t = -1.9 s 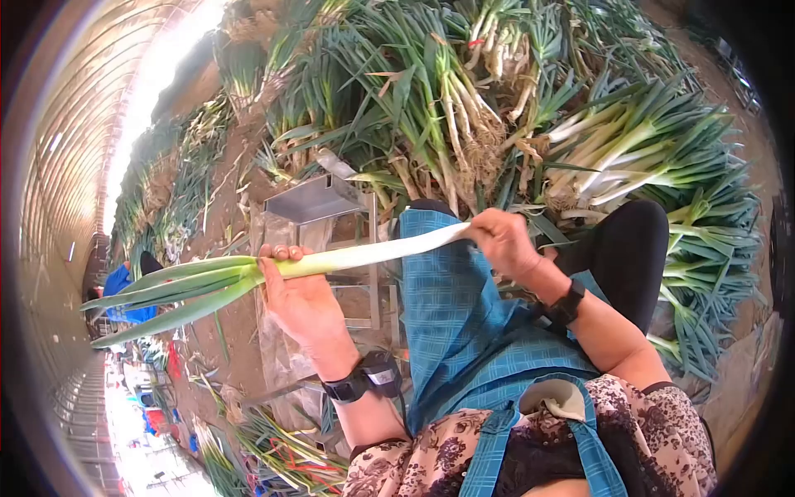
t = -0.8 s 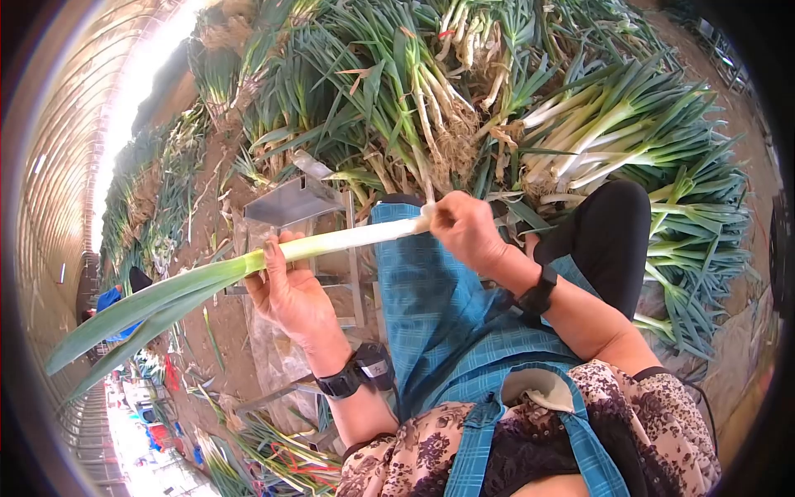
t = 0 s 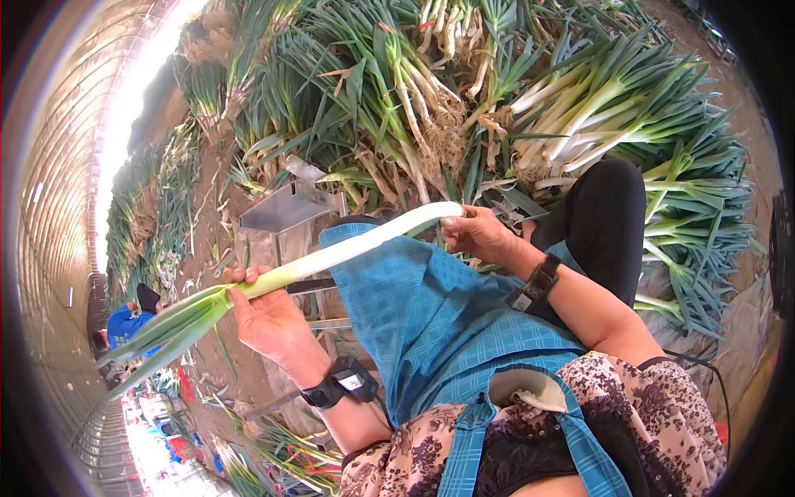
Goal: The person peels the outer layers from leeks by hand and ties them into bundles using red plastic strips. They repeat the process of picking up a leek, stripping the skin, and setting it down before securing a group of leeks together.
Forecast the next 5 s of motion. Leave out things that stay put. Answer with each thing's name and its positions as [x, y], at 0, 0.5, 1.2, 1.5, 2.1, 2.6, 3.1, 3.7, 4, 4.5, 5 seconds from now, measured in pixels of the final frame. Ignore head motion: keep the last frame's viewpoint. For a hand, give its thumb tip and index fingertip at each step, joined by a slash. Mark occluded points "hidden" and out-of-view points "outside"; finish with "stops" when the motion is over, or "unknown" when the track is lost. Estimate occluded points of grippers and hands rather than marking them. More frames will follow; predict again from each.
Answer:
leek: [286, 273] [292, 295] [322, 193] [610, 23] [672, 149] hidden hidden hidden hidden hidden hidden
leek: hidden hidden hidden hidden hidden hidden hidden [446, 30] [449, 49] [459, 77] [461, 73]
left hand: [229, 287]/[231, 273] [208, 309]/[227, 295] [139, 171]/[197, 147] [669, 67]/outside [470, 194]/[462, 187] [402, 197]/[393, 187] [374, 184]/[364, 171] [389, 192]/[388, 168] [394, 188]/[390, 170] [374, 197]/[364, 182] [406, 128]/[405, 127]
right hand: [445, 221]/[439, 217] [491, 208]/[492, 205] [501, 232]/[498, 223] [618, 185]/[621, 180] [615, 179]/[610, 194] [598, 167]/[609, 147] [469, 117]/[473, 113] [451, 57]/[452, 55] [469, 91]/[472, 92] [491, 119]/[494, 124] [478, 141]/[485, 146]

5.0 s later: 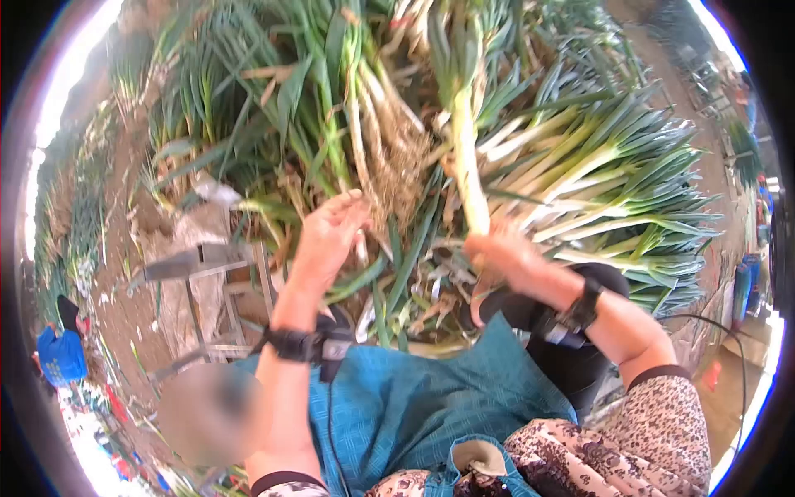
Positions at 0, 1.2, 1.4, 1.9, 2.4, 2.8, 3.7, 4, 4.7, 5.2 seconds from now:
leek: [463, 130] [429, 252] [467, 250] [489, 249] [338, 306] [327, 374] [171, 359] [257, 382] [235, 386] [232, 376]
left hand: [368, 214]/[362, 198] [405, 206]/[424, 207] [433, 219]/[452, 219] [398, 257]/[363, 230] [123, 246]/[192, 178] [163, 287]/[224, 292] [88, 370]/[113, 366] [157, 384]/[201, 386] [188, 403]/[188, 368] [216, 412]/[209, 392]
right hand: [467, 247]/[474, 251] [465, 386]/[476, 376] [495, 245]/[496, 239] [508, 158]/[482, 167] [413, 352]/[414, 339] [427, 401]/[424, 411] [487, 435]/[498, 406] [329, 372]/[328, 345] [430, 339]/[422, 320] [437, 322]/[438, 317]

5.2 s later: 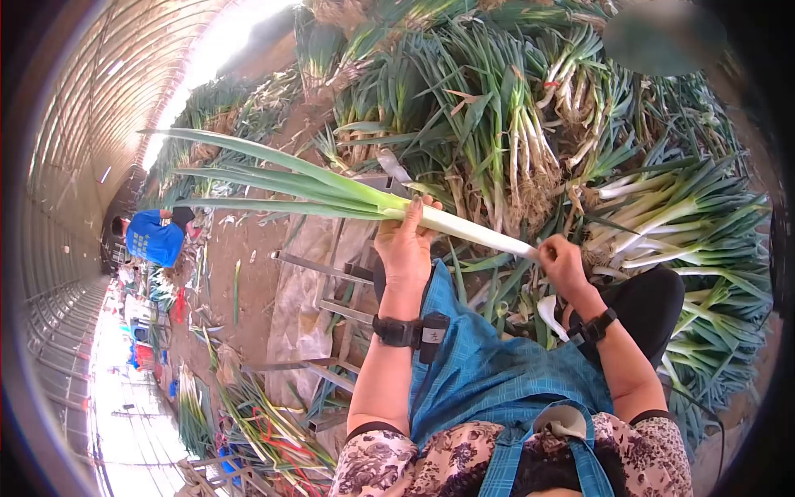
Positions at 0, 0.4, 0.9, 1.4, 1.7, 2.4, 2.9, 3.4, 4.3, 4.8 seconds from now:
leek: [416, 214] [401, 241] [426, 219] [475, 233] [485, 244] [430, 245] [360, 263] [354, 263] [424, 269] [423, 139]
left hand: [413, 203]/[410, 198] [331, 210]/[348, 215] [349, 203]/[368, 182] [435, 204]/[449, 182] [445, 208]/[462, 194] [325, 233]/[371, 215] [248, 233]/[269, 234] [284, 227]/[303, 237] [321, 240]/[317, 238] [437, 76]/[451, 51]
right hand: [546, 251]/[547, 248] [587, 261]/[594, 251] [583, 242]/[582, 233] [479, 220]/[475, 219] [491, 218]/[485, 221] [586, 242]/[592, 248] [511, 289]/[515, 255] [529, 296]/[533, 289] [522, 285]/[518, 288] [544, 275]/[551, 269]

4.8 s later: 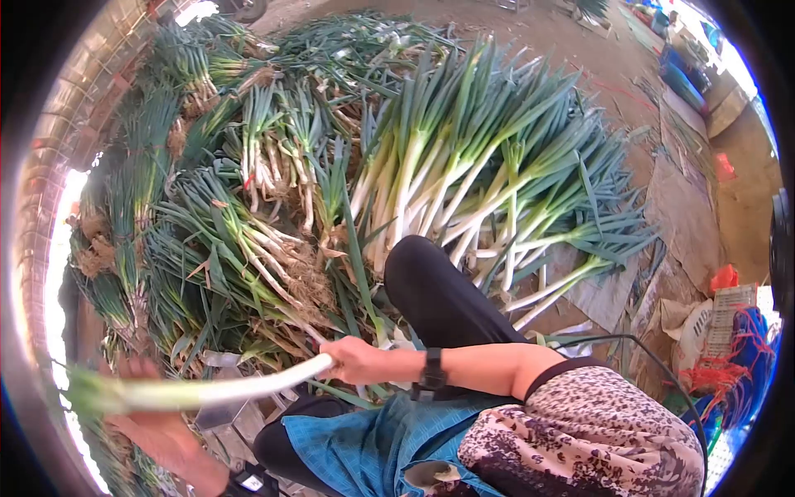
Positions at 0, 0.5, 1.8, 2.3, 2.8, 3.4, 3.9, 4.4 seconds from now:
leek: [168, 395] [452, 95] [441, 145] stops
leek: hidden hidden [261, 201] [312, 303] [303, 311] [296, 307] [308, 288] [303, 254]
left hand: [115, 426]/[110, 375] [320, 348]/[322, 342] [298, 337]/[289, 326] [301, 301]/[310, 296] [270, 299]/[283, 291] [271, 300]/[279, 294] [297, 279]/[294, 289] [352, 347]/[344, 351]
right hand: [321, 377]/[323, 365] [437, 198]/[443, 209] [303, 268]/[309, 263] [365, 360]/[388, 350] [292, 291]/[302, 297] [312, 307]/[323, 318] [280, 256]/[288, 257] [285, 216]/[289, 213]

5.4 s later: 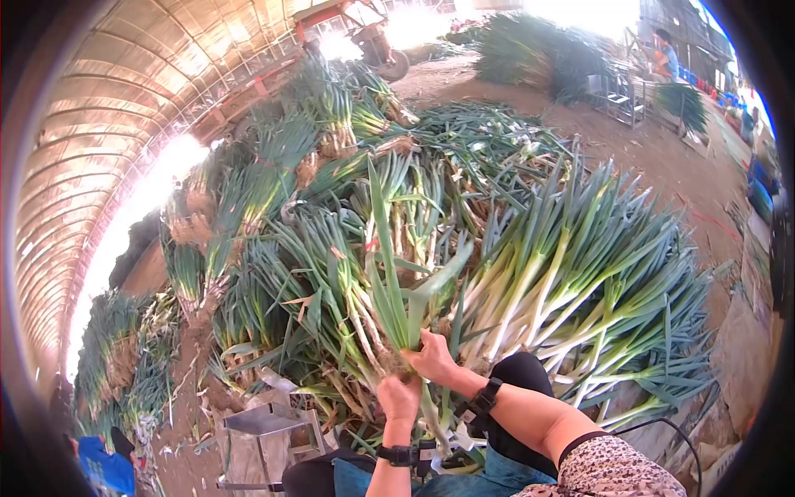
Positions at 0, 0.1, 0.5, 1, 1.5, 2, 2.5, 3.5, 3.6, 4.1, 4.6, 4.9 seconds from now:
leek: [416, 367] [411, 367] [412, 359] [401, 379] [413, 386] [406, 385] [410, 370] [438, 367] [439, 366] [446, 364] [436, 365] [431, 362]
left hand: [416, 374]/[409, 379] [413, 377]/[406, 380] [390, 405]/[380, 403] [395, 377]/[398, 373] [408, 397]/[409, 393] [413, 396]/[409, 398] [416, 435]/[411, 433] [445, 414]/[452, 413] [445, 412]/[453, 413] [443, 397]/[447, 403] [439, 406]/[436, 413] [432, 387]/[427, 386]
right hand: [404, 347]/[405, 335] [403, 341]/[407, 329] [415, 319]/[415, 311] [397, 368]/[395, 362] [397, 366]/[399, 369] [395, 367]/[393, 366] [407, 328]/[403, 333] [444, 297]/[433, 322] [445, 298]/[436, 324] [441, 312]/[438, 321] [429, 311]/[427, 321] [424, 315]/[422, 325]

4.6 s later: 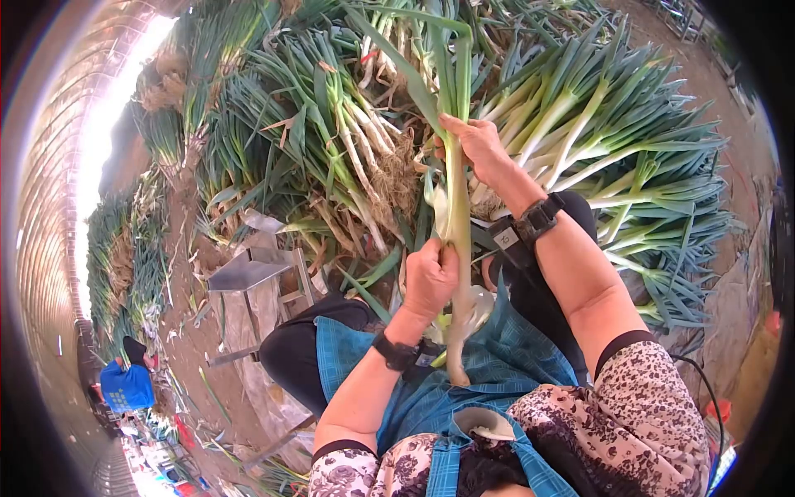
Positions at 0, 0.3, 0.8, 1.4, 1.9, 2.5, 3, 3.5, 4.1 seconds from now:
leek: [456, 180] [449, 175] [444, 168] [479, 177] [499, 169] [534, 137] [595, 102] [555, 105] [555, 105]
leek: hidden hidden hidden hidden hidden [444, 121] [444, 121] [444, 121] [409, 56]
left hand: [448, 244]/[444, 253] [442, 216]/[435, 215] [424, 208]/[419, 221] [474, 281]/[484, 283] [428, 284]/[474, 310] [408, 323]/[385, 303] [428, 289]/[420, 277] [417, 280]/[408, 257] [395, 260]/[388, 242]
right hand: [443, 112]/[438, 128] [436, 116]/[432, 133] [439, 103]/[433, 125] [494, 89]/[479, 108] [515, 94]/[508, 104] [565, 65]/[558, 78] [611, 46]/[621, 57] [418, 132]/[427, 145] [391, 65]/[399, 71]

